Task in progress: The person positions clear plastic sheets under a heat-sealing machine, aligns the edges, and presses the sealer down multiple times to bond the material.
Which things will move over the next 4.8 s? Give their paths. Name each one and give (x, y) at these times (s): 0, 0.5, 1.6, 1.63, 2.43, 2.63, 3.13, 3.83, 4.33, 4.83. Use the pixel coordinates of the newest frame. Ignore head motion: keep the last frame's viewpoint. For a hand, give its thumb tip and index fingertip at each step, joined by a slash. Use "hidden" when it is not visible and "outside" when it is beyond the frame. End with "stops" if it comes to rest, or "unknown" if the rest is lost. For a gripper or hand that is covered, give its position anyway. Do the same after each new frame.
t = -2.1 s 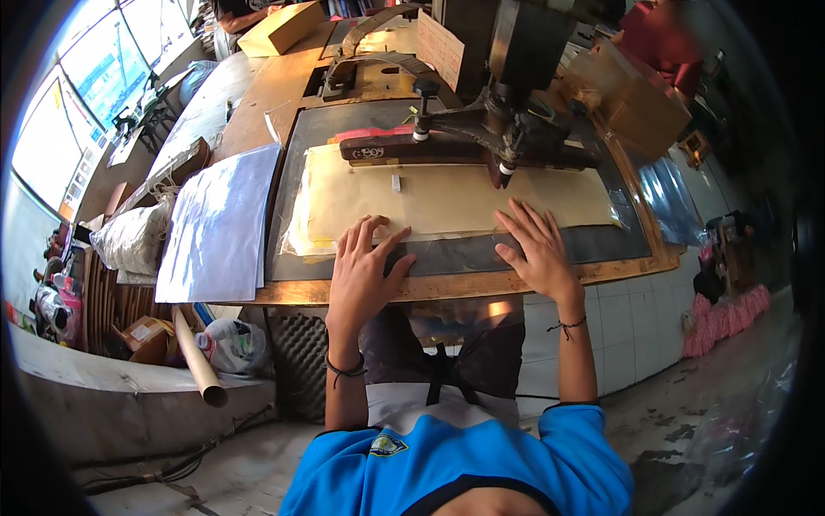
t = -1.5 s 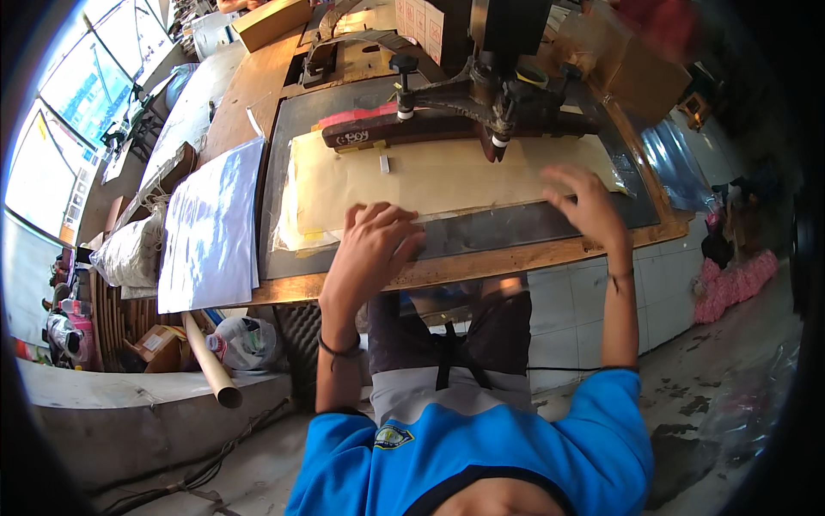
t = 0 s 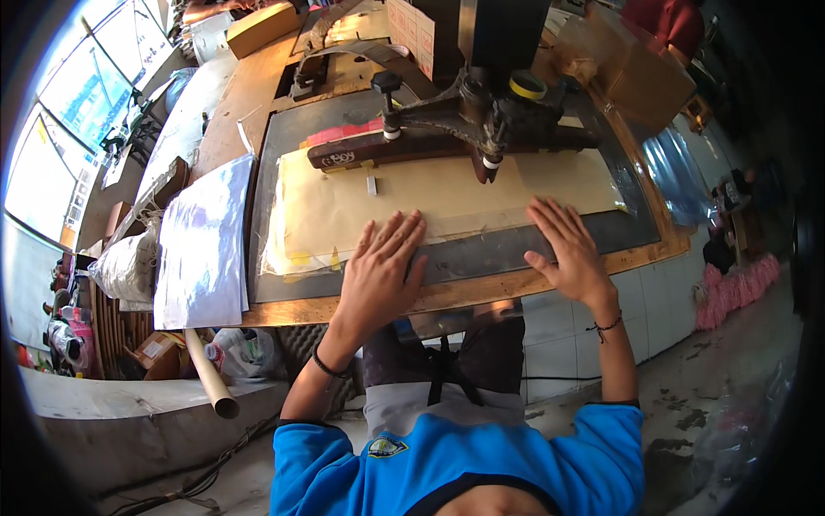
clear plastic sheet: (470, 264) (454, 269) (459, 267) (459, 267) (467, 257) (460, 260) (448, 259) (499, 251) (504, 250) (512, 258)
left hand: (421, 261)/(421, 221) (418, 261)/(421, 221) (444, 233)/(444, 220) (446, 232)/(446, 222) (353, 205)/(361, 206) (351, 201)/(354, 207) (342, 210)/(348, 208) (515, 212)/(513, 208) (531, 217)/(526, 214) (536, 223)/(535, 215)
right hand: (524, 256)/(532, 207) (481, 265)/(481, 216) (469, 237)/(473, 218) (471, 237)/(474, 218) (568, 216)/(564, 197) (554, 220)/(553, 189) (531, 210)/(533, 194) (557, 205)/(551, 200) (556, 211)/(550, 207) (553, 221)/(549, 214)

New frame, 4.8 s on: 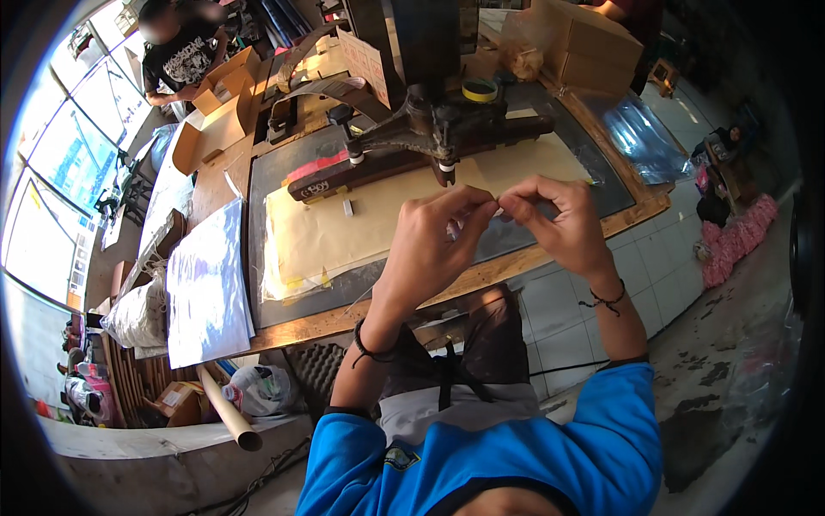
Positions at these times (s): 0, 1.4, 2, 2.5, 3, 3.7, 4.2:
clear plastic sheet: (474, 245) (467, 251) (474, 238) (467, 232) (506, 222) (484, 217) (478, 243)
left hand: (489, 209)/(488, 202) (468, 209)/(469, 205) (404, 248)/(407, 250) (391, 236)/(397, 241) (466, 187)/(465, 177) (374, 250)/(372, 247) (447, 225)/(441, 236)
right hand: (504, 203)/(502, 199) (492, 176)/(491, 194) (560, 113)/(542, 150) (579, 98)/(559, 138) (582, 98)/(560, 136) (603, 77)/(589, 110) (533, 131)/(512, 171)

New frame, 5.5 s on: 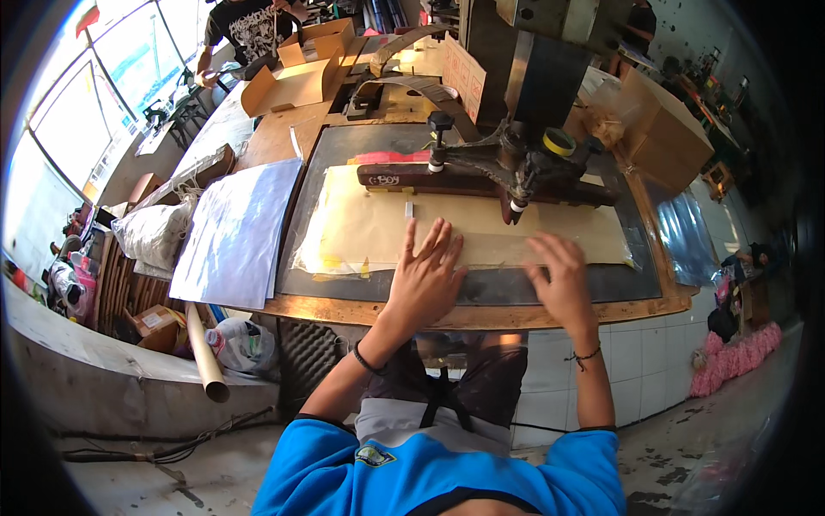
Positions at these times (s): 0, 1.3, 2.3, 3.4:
left hand: (462, 270)/(456, 235) (460, 266)/(452, 228) (441, 270)/(431, 234) (424, 279)/(420, 248)
right hand: (531, 260)/(538, 237) (532, 260)/(541, 230) (543, 266)/(550, 237) (538, 226)/(552, 204)

